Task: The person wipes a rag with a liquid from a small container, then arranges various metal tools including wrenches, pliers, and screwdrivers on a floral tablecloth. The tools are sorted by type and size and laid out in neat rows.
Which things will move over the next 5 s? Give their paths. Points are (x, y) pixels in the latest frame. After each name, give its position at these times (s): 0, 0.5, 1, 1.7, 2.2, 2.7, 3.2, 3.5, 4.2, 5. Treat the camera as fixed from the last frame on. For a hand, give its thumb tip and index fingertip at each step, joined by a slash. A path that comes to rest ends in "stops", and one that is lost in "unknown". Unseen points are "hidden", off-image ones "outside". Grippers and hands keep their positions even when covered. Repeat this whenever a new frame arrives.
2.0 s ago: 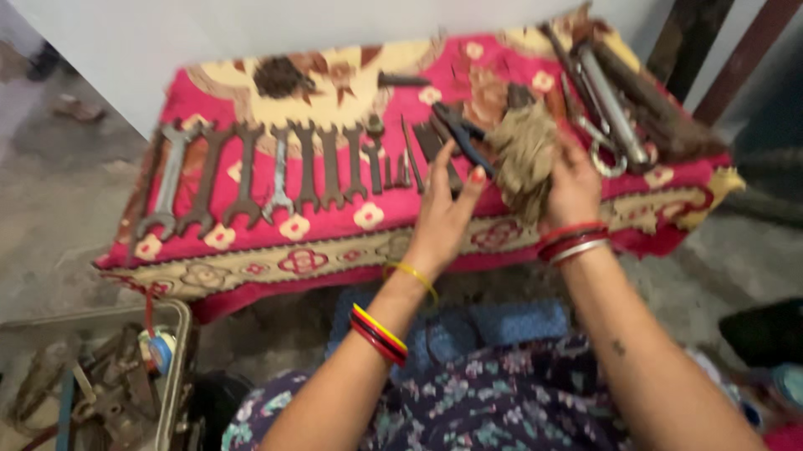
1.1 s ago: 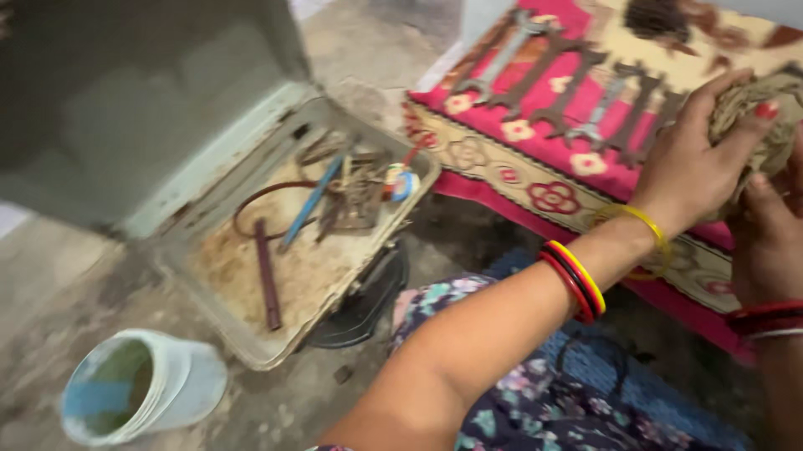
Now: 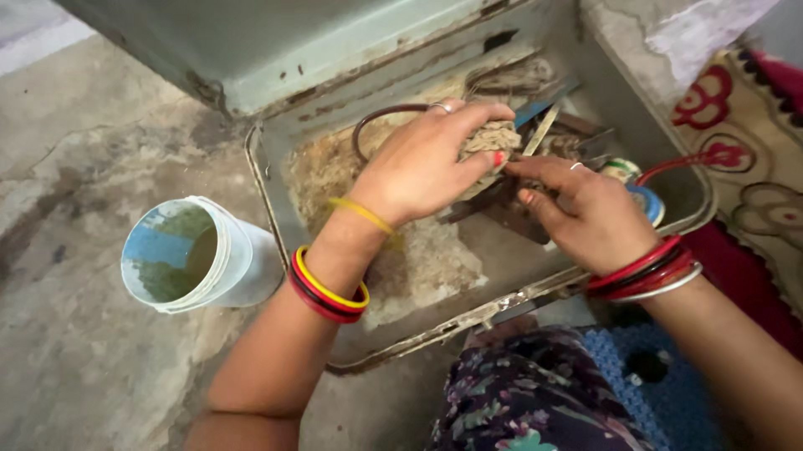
crumpled beige rag: (487, 150) (414, 169) (440, 173) (631, 137) outside outside outside outside outside outside
left hand: (494, 162)/(504, 115) (408, 159)/(412, 140) (434, 156)/(432, 152) (631, 140)/(623, 127) outside outside outside outside outside outside
right hand: (526, 201)/(514, 166) (494, 212)/(486, 181) (538, 208)/(531, 175) (658, 207)/(656, 173) outside outside outside outside outside outside

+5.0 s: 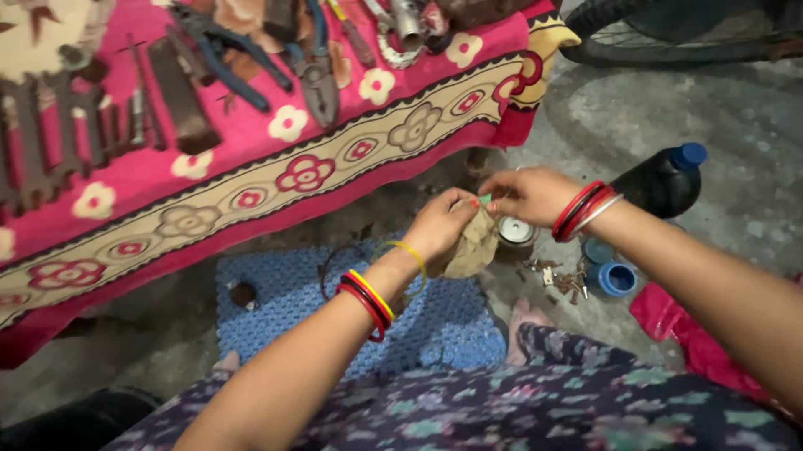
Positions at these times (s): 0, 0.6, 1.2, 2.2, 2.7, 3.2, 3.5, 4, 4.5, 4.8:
crumpled beige rag: (472, 244) (442, 257) (411, 265) (427, 275) (459, 251) (480, 240) (438, 240) (366, 237) (364, 217) (367, 157)
rusty tapered chisel: hidden hidden (441, 235) (449, 252) (492, 230) (501, 208) (471, 196) (425, 194) (403, 197) (449, 139)
round brown tin with silver lid: (514, 236) (508, 227) (540, 203) (551, 220) stops
left hand: (473, 204)/(475, 203) (481, 262)/(481, 256) (439, 267)/(434, 269) (445, 246)/(444, 245) (488, 227)/(483, 221) (498, 193)/(491, 184) (426, 168)/(438, 174) (300, 163)/(338, 165) (297, 154)/(332, 155) (289, 109)/(340, 104)
right hand: (493, 210)/(488, 193) (506, 252)/(495, 203) (535, 222)/(535, 183) (493, 243)/(489, 215) (492, 244)/(492, 220) (489, 225)/(490, 214) (458, 217)/(460, 205) (408, 202)/(424, 181) (420, 186)/(417, 178) (500, 105)/(462, 120)

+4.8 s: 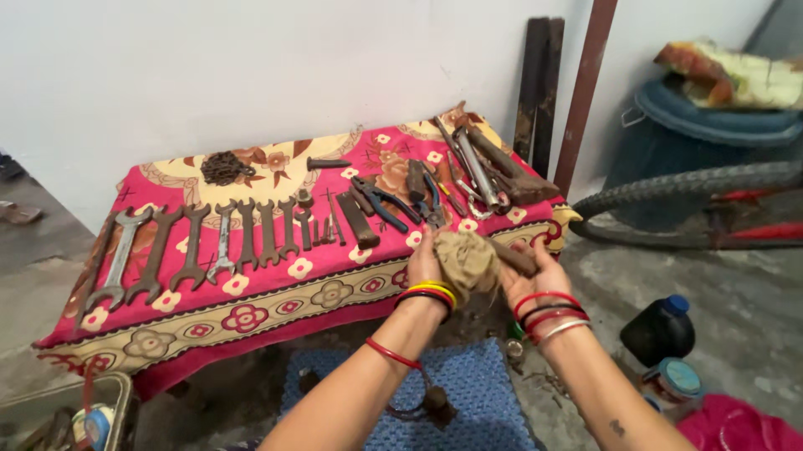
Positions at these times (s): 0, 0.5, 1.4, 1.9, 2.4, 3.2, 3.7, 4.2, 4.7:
crumpled beige rag: (465, 261) (464, 245) (460, 225) (439, 206) (470, 221) (512, 258) (504, 252) (495, 242) (476, 234)
rusty tapered chisel: (512, 257) (480, 244) (474, 255) (473, 241) (481, 259) hidden hidden hidden (501, 242)
left hand: (427, 230)/(453, 231) (471, 225)/(465, 214) (473, 215)/(460, 207) (447, 193)/(445, 196) (482, 204)/(473, 204) (517, 253)/(505, 238) (516, 249)/(503, 234) (512, 245)/(503, 234) (494, 220)/(479, 213)
right hand: (543, 241)/(522, 246) (478, 250)/(480, 226) (483, 242)/(475, 252) (491, 230)/(470, 227) (487, 228)/(470, 227) (544, 225)/(478, 219) (549, 230)/(481, 218) (555, 231)/(480, 221) (516, 228)/(496, 218)

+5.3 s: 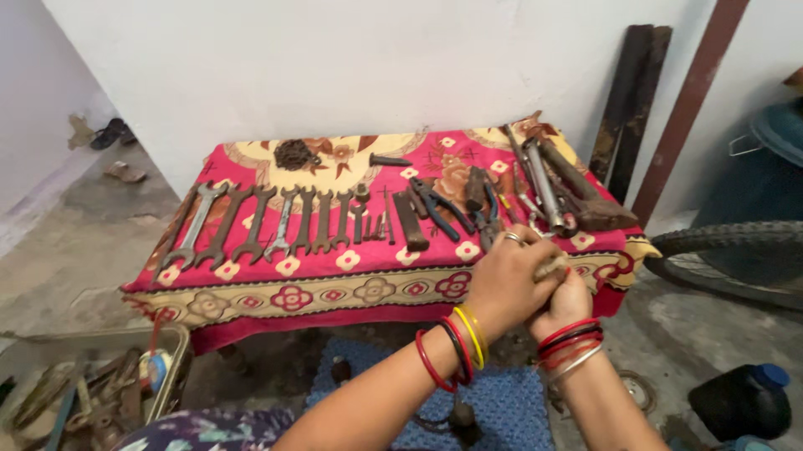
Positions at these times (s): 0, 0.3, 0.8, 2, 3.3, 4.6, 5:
crumpled beige rag: (550, 266) (470, 222) (332, 236) (359, 226) (419, 236) (372, 252) (363, 238)
rusty tapered chisel: (519, 262) (498, 263) (398, 227) hidden (382, 215) stops
left hand: (558, 264)/(548, 246) (490, 226)/(479, 218) (332, 203)/(339, 204) (344, 198)/(351, 198) (406, 210)/(417, 210) (361, 232)/(374, 221) (369, 225)/(374, 206)
right hand: (556, 249)/(530, 237) (523, 251)/(495, 245) (419, 253)/(416, 235) (399, 237)/(402, 204) (425, 223)/(424, 214) (405, 224)/(381, 227) (390, 213)/(365, 214)

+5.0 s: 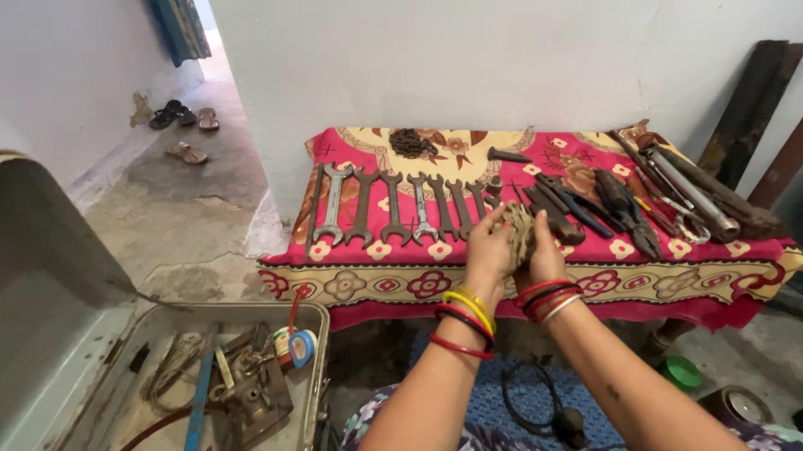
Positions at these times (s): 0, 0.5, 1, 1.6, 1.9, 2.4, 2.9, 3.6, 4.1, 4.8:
crumpled beige rag: (518, 234) (517, 210) (617, 214) (521, 193) (394, 201) (320, 310) (270, 345) stops
blue-handled combination pliers: (634, 219) (634, 219) (634, 219) (634, 219) (634, 219) (634, 219) (634, 219) (627, 218) (625, 150) (450, 137)
short thick rusty metal bar: (610, 192) (610, 192) (610, 192) (610, 192) (610, 192) (610, 192) (610, 192) (610, 192) (645, 149) (540, 145)
left hand: (508, 223)/(510, 205) (521, 212)/(514, 200) (548, 202)/(537, 202) (526, 190)/(505, 174) (386, 201)/(380, 184) (277, 258)/(265, 248) (512, 201)/(497, 182) (566, 230)/(555, 221) (525, 201)/(513, 193) (443, 171)/(439, 168)
right hand: (543, 212)/(508, 211) (538, 208)/(513, 208) (617, 212)/(621, 197) (551, 196)/(523, 186) (408, 219)/(408, 199) (326, 283)/(323, 245) (516, 205)/(521, 178) (638, 260)/(628, 236) (656, 156)/(653, 144) (465, 152)/(460, 148)

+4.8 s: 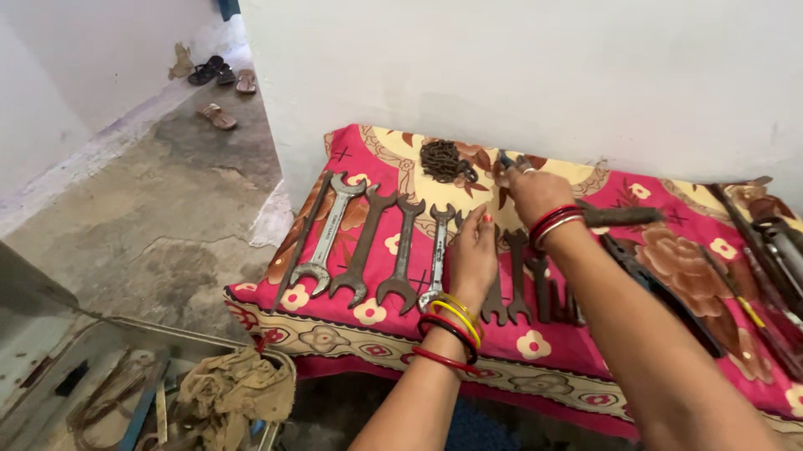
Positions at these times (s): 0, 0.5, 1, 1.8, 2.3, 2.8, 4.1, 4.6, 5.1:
blue-handled combination pliers: (506, 169) (512, 193) stops
dark blue-handled cutting pliers: (665, 294) (665, 294) (665, 294) (665, 294) (665, 294) (652, 293) (565, 173) (555, 192) (545, 194)
short thick rusty metal bar: (624, 215) (624, 215) (645, 220) (665, 234) (724, 258) (700, 255) stops
dark metal punch with flared head: (574, 209) (558, 199) (561, 203) (569, 209) (621, 223) (634, 230) stops
left hand: (487, 217)/(483, 207) (488, 220)/(483, 212) (543, 281)/(509, 247) (541, 285)/(507, 247) (540, 287)/(507, 248) (546, 285)/(520, 243) (562, 217)/(555, 216) (527, 212)/(513, 203) (515, 206)/(502, 199)
right hand: (521, 187)/(516, 180) (568, 201)/(564, 192) (565, 225)/(569, 207) (578, 218)/(583, 207) (633, 224)/(641, 221) (623, 311)/(647, 308) (580, 188)/(577, 185) (561, 197)/(559, 201) (543, 208)/(556, 203)

